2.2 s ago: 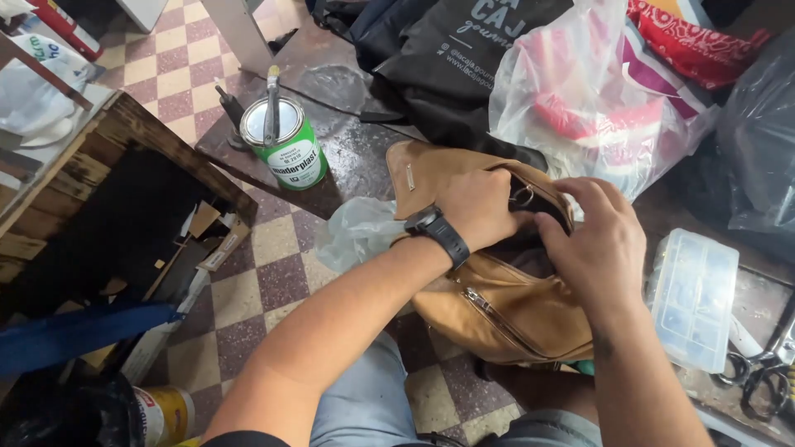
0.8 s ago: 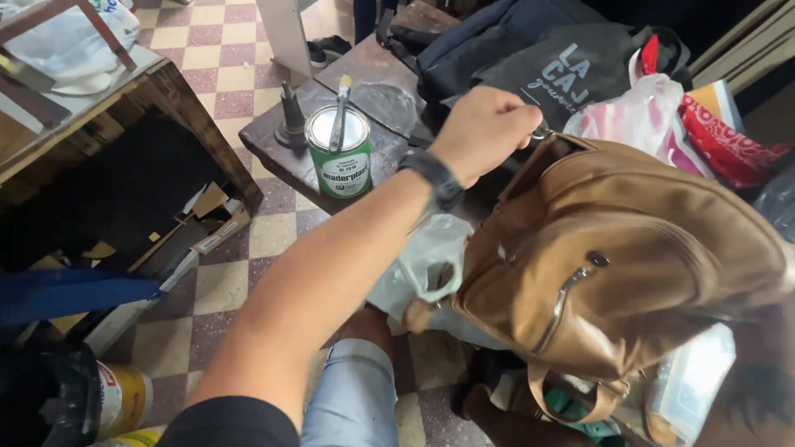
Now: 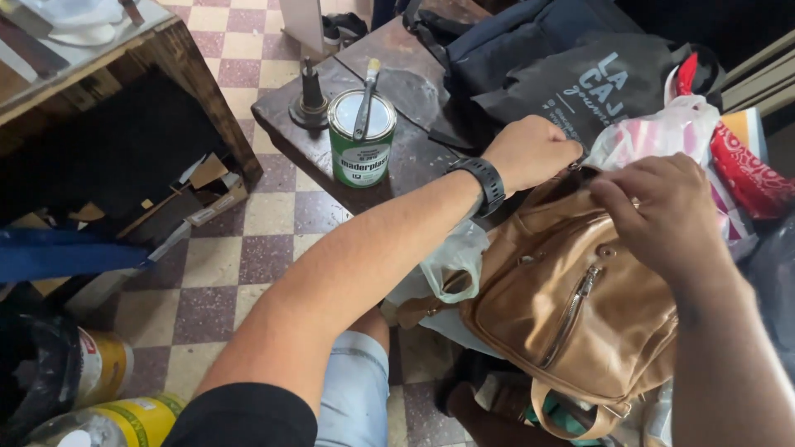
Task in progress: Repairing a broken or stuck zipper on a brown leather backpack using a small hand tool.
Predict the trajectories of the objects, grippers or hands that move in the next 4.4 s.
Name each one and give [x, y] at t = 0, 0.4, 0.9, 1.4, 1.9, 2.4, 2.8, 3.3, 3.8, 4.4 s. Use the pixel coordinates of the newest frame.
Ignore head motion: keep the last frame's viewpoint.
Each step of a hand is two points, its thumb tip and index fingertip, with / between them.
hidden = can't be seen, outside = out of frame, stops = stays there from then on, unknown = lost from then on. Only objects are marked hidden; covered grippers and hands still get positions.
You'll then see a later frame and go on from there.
brown leather backpack: [578, 298] [570, 296] [605, 299] [582, 280] [589, 286] [594, 293] [593, 289] [608, 289] [632, 289] [640, 290]
small metal zipper slider: [578, 164] [569, 175] [475, 197] [453, 150] [442, 147] [481, 168] [521, 190] [587, 227] [597, 227] [611, 229]
pale green translucent plastic bag: [445, 267] [445, 267] [445, 267] [445, 267] [427, 262] [440, 243] [435, 210] stops
left hand: [571, 151]/[542, 164] [566, 159]/[543, 177] [469, 188]/[454, 212] [452, 151]/[444, 159] [456, 234]/[438, 203] [475, 167]/[474, 154] [492, 192]/[509, 188] [559, 226]/[581, 225] [576, 231]/[590, 220] [588, 229]/[608, 224]
right hand: [598, 183]/[598, 181] [581, 178]/[581, 168] [678, 174]/[672, 168] [599, 216]/[623, 183] [618, 209]/[644, 163] [620, 257]/[628, 250] [584, 232]/[596, 223] [589, 234]/[594, 239] [602, 237]/[606, 239] [605, 234]/[605, 235]

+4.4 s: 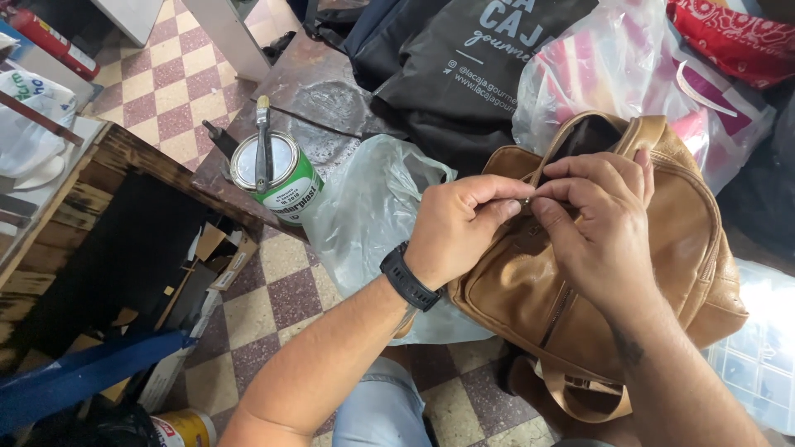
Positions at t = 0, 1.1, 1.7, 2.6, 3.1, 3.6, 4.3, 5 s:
brown leather backpack: [594, 255] [600, 258] stops
left hand: [514, 203]/[532, 191] [523, 202]/[535, 187] [527, 206]/[535, 188] [531, 204]/[540, 187] [521, 209]/[542, 179] [522, 198]/[534, 191] [512, 209]/[535, 183] [517, 205]/[531, 193]
right hand: [537, 200]/[539, 201] [551, 196]/[551, 199] [555, 193]/[554, 198] [559, 194]/[558, 197] [559, 195]/[557, 197] [556, 192]/[556, 191] [549, 199]/[550, 201] [549, 197]/[548, 197]

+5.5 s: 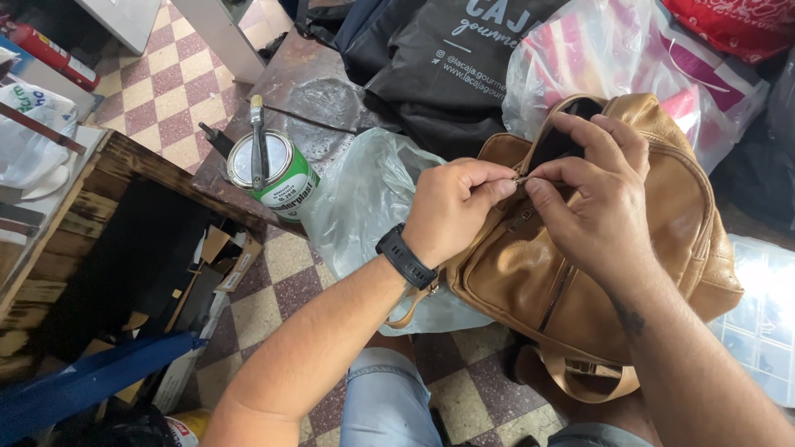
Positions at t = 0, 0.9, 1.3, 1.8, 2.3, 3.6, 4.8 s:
left hand: [511, 182]/[514, 175] [508, 181]/[513, 176] [503, 178]/[499, 190] [500, 175]/[508, 182] [507, 177]/[506, 193] [501, 172]/[506, 186] [528, 177]/[535, 173]

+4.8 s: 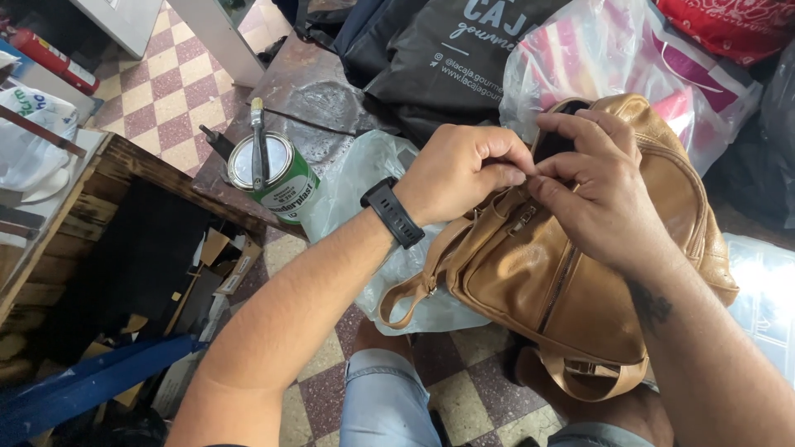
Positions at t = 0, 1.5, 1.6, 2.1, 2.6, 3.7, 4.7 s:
brown leather backpack: [588, 238] [527, 234] [529, 235] [538, 241] [562, 250] [572, 250] [570, 255]
small metal zipper slider: [528, 178] hidden hidden [521, 168] [552, 199] hidden [566, 196]
left hand: [524, 176]/[531, 172] [501, 182]/[508, 175] [507, 183]/[511, 166] [513, 167]/[521, 172] [559, 190]/[563, 184] [549, 193]/[555, 190] [558, 185]/[551, 190]
right hand: [532, 181]/[528, 188] [517, 205]/[519, 162] [520, 202]/[523, 172] [557, 171]/[564, 164] [588, 212]/[590, 207] [573, 208]/[579, 205] [576, 201]/[580, 203]

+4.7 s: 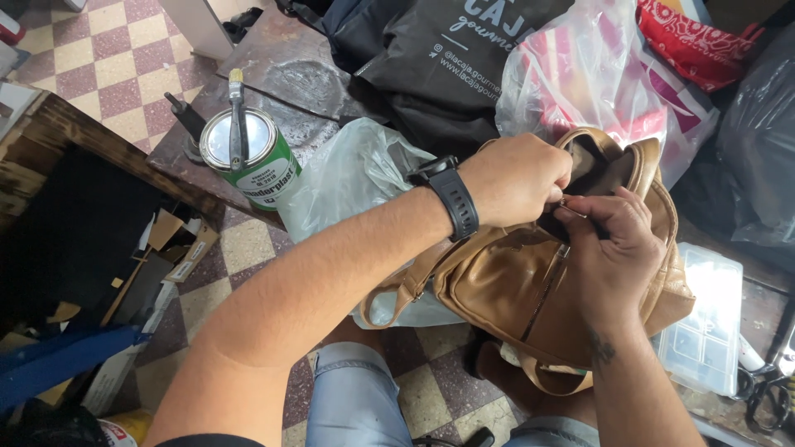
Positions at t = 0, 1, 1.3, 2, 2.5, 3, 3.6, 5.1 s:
small metal zipper slider: [558, 201] [556, 199] [552, 201] [534, 195] [529, 184] [533, 195] [536, 196] [528, 193]
left hand: [550, 190]/[543, 194] [556, 192]/[557, 197] [555, 188]/[559, 187] [531, 216]/[542, 179] [528, 185]/[530, 181] [531, 191]/[535, 188] [537, 184]/[535, 183] [519, 183]/[525, 184]
right hand: [568, 207]/[573, 209] [565, 203]/[572, 197] [561, 202]/[568, 195] [547, 194]/[551, 183] [531, 221]/[540, 212] [548, 218]/[549, 217] [555, 211]/[551, 212] [548, 208]/[548, 210]

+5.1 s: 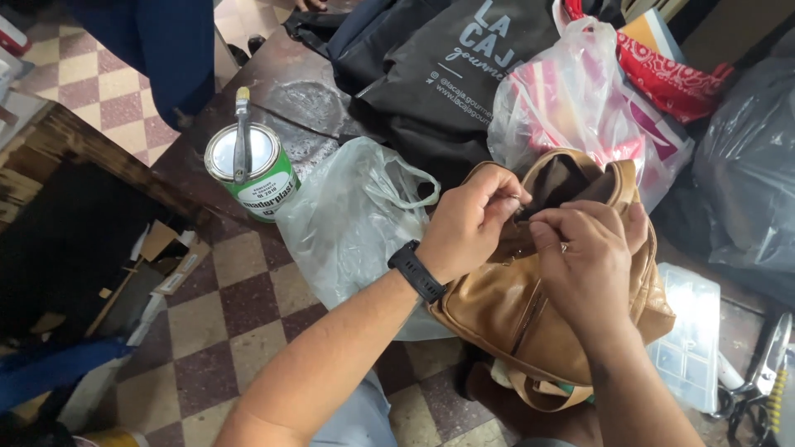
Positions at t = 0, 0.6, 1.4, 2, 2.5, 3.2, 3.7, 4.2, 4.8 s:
brown leather backpack: [553, 273] [533, 271] [544, 272] [546, 273] stops
small metal zipper slider: [519, 210] [523, 205] [539, 209] [540, 207] [543, 214] [537, 209] [536, 213] [524, 215] [520, 211]
left hand: [511, 200]/[516, 201] [515, 206]/[519, 203] [526, 205]/[533, 207] [526, 204]/[531, 205] [532, 206]/[536, 213] [526, 205]/[529, 206] [525, 204]/[531, 209] [506, 218]/[534, 199] [514, 214]/[521, 208]
right hand: [538, 224]/[539, 226] [543, 214]/[538, 220] [550, 216]/[542, 218] [546, 216]/[540, 221] [545, 213]/[555, 240] [541, 219]/[538, 220] stops

